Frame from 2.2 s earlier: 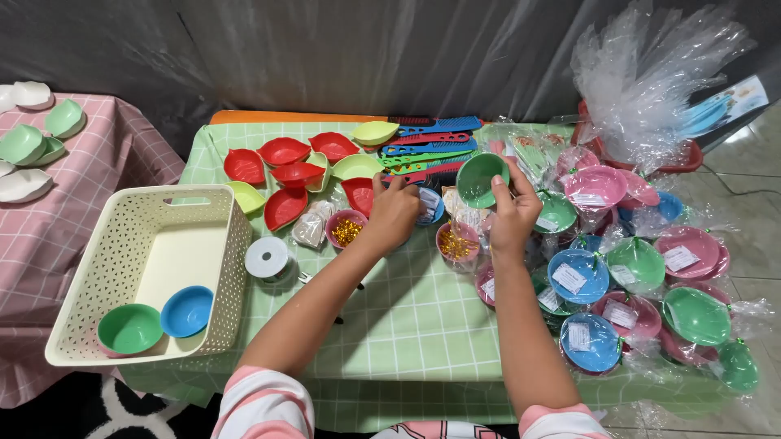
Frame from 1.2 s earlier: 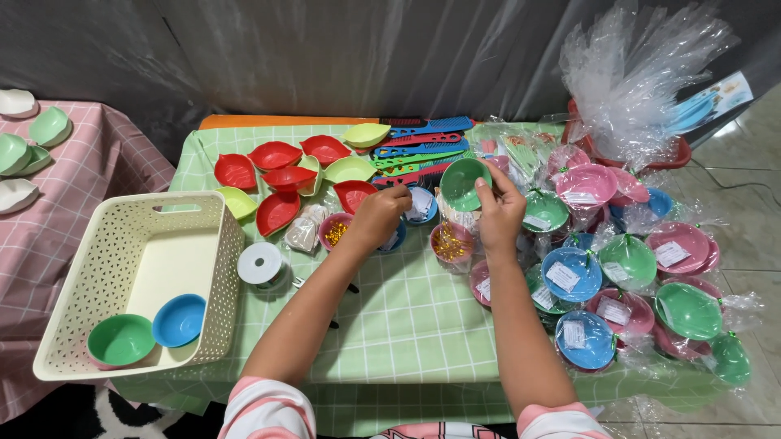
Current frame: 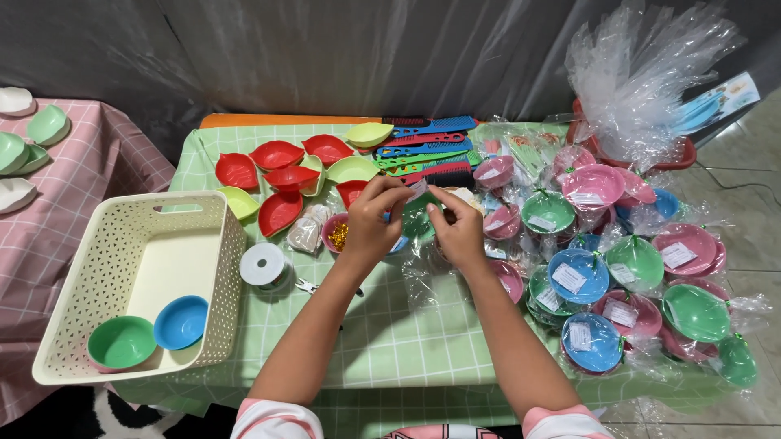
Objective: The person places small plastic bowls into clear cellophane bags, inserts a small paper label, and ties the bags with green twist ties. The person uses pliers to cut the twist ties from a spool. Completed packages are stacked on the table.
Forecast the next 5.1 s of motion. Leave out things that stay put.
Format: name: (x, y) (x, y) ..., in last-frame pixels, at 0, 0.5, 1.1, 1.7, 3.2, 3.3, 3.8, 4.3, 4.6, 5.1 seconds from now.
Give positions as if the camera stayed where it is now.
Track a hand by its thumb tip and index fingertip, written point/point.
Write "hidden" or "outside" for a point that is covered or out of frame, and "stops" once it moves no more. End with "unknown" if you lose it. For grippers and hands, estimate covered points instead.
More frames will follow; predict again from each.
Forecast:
green bowl in clear cellophane bag: (420, 217) (415, 214) (424, 206) (420, 211) (412, 256) (409, 254) (401, 263) (399, 255) (416, 232) (414, 228)
small white paper label: (417, 188) (410, 193) (423, 206) (420, 213) (412, 258) (409, 255) (400, 263) (398, 254) (413, 234) hidden
left hand: (401, 195)/(416, 193) (386, 200)/(407, 196) (403, 197)/(405, 184) (402, 189)/(413, 176) (408, 198)/(403, 200) (404, 195)/(398, 198) (405, 196)/(400, 198) (403, 190)/(399, 189) (438, 245)/(414, 190) (425, 237)/(412, 183)
right hand: (432, 209)/(428, 187) (432, 205)/(423, 186) (442, 203)/(437, 182) (434, 197)/(429, 188) (420, 227)/(414, 223) (420, 227)/(410, 226) (408, 235)/(413, 236) (411, 221)/(421, 227) (431, 204)/(434, 214) (429, 212)/(436, 211)

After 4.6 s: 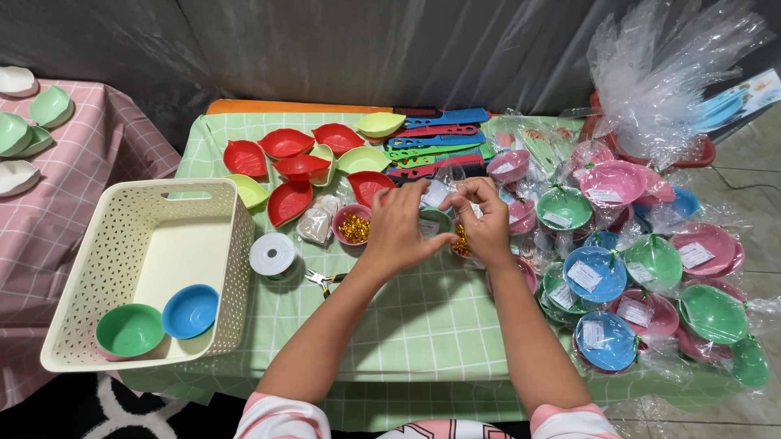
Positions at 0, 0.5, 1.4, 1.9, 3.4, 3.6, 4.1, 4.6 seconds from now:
small white paper label: (428, 228) hidden hidden (427, 219) (424, 230) (426, 234) (429, 248) (426, 237)
left hand: (453, 239)/(430, 182) (440, 231)/(428, 175) (448, 214)/(410, 168) (417, 182)/(393, 168) (430, 195)/(420, 187) (435, 197)/(421, 183) (410, 184)/(403, 179) (432, 200)/(427, 194)
right hand: (449, 197)/(451, 207) (446, 206)/(453, 205) (445, 192)/(435, 183) (435, 208)/(433, 178) (442, 193)/(425, 195) (445, 199)/(431, 196) (427, 206)/(413, 209) (438, 196)/(423, 195)

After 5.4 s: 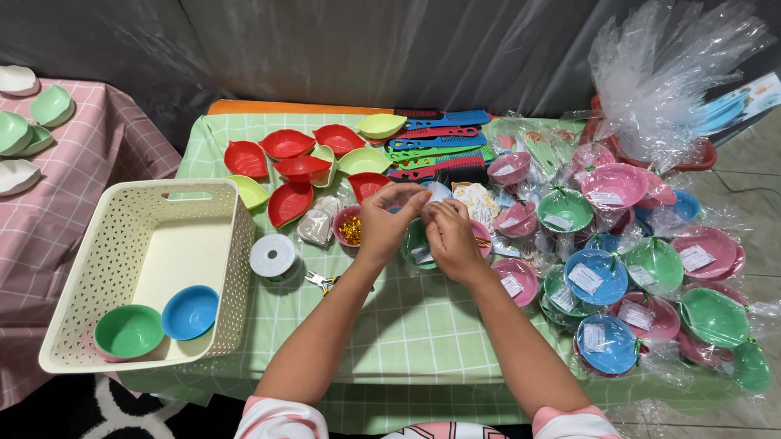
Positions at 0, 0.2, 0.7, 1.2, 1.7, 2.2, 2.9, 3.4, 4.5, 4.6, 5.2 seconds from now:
green bowl in clear cellophane bag: (420, 244) (416, 247) (425, 228) stops
small white paper label: (421, 255) (423, 258) (426, 237) (428, 235) (430, 236) (429, 237) (430, 239) stops
left hand: (433, 195)/(428, 188) (420, 185)/(417, 182) (430, 205)/(423, 192) (431, 200)/(425, 196) (430, 198)/(426, 197) (429, 196)/(426, 198) stops
right hand: (426, 215)/(421, 221) (419, 218)/(414, 224) (443, 203)/(431, 207) (444, 202)/(433, 205) (444, 200)/(431, 197) (444, 200)/(431, 203) (443, 201)/(430, 203) stops

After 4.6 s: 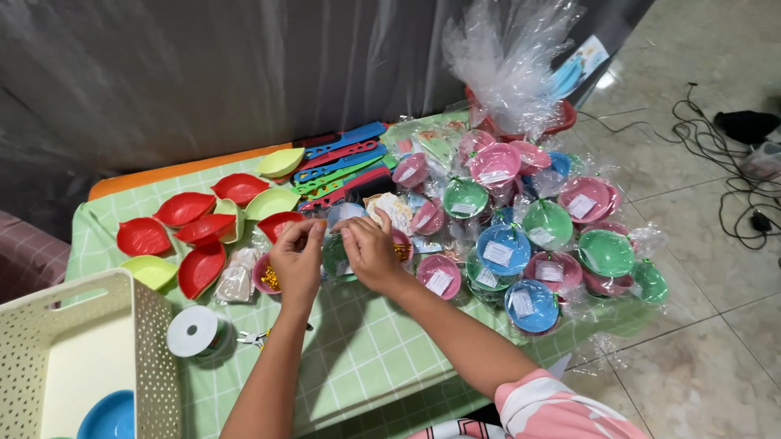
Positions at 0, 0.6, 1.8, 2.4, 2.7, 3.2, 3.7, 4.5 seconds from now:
left hand: (321, 222)/(323, 220) (322, 224)/(324, 226) (333, 231)/(331, 223) stops

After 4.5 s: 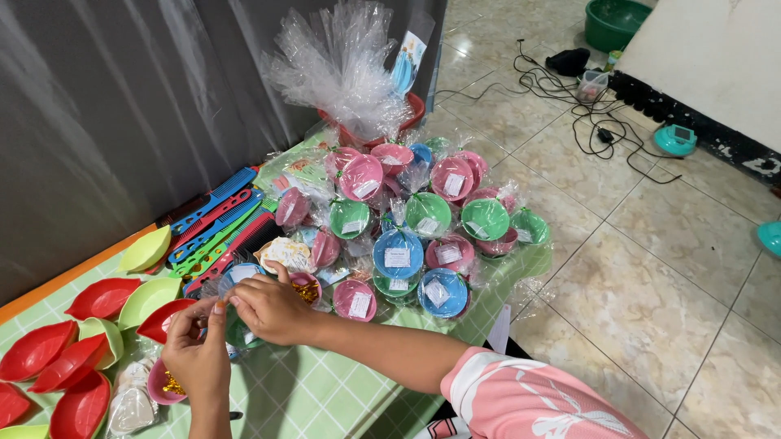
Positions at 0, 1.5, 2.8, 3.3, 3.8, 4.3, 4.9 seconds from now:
right hand: (237, 300)/(233, 302) (234, 304)/(230, 306) (235, 297)/(224, 300) (237, 298)/(228, 301) (238, 303)/(237, 307) (229, 315)/(234, 315) (234, 306)/(242, 310)

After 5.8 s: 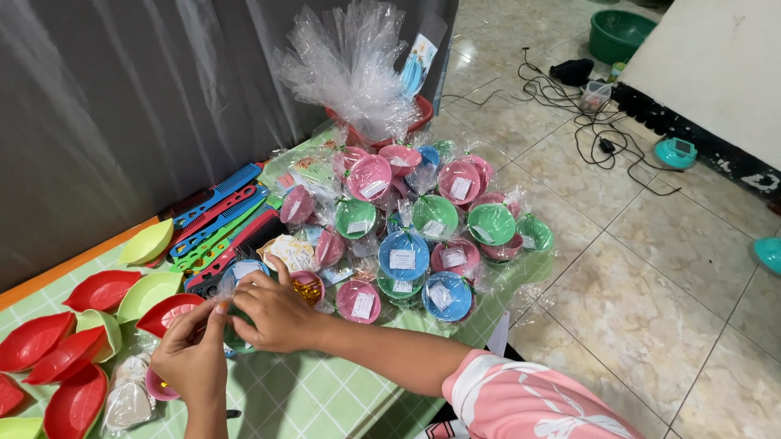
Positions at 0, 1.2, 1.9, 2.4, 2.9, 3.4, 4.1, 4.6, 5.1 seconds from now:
green bowl in clear cellophane bag: (237, 335) (247, 344) (253, 346) (252, 335) (253, 323) (252, 321) (265, 286) (257, 319) (275, 373)
small white paper label: hidden hidden hidden (257, 341) hidden hidden hidden (265, 331) (281, 378)
left hand: (223, 306)/(211, 298) (229, 303)/(226, 297) (232, 305)/(222, 296) (235, 304)/(207, 284) (235, 301)/(230, 291) (233, 299)/(231, 290) (117, 343)/(120, 324) outside outside
right hand: (232, 320)/(235, 305) (228, 323)/(245, 327) (238, 323)/(257, 331) (237, 307)/(247, 315) (239, 288)/(240, 293) (241, 287)/(227, 290) (259, 253)/(267, 273) (232, 291)/(224, 311) (245, 367)/(260, 359)

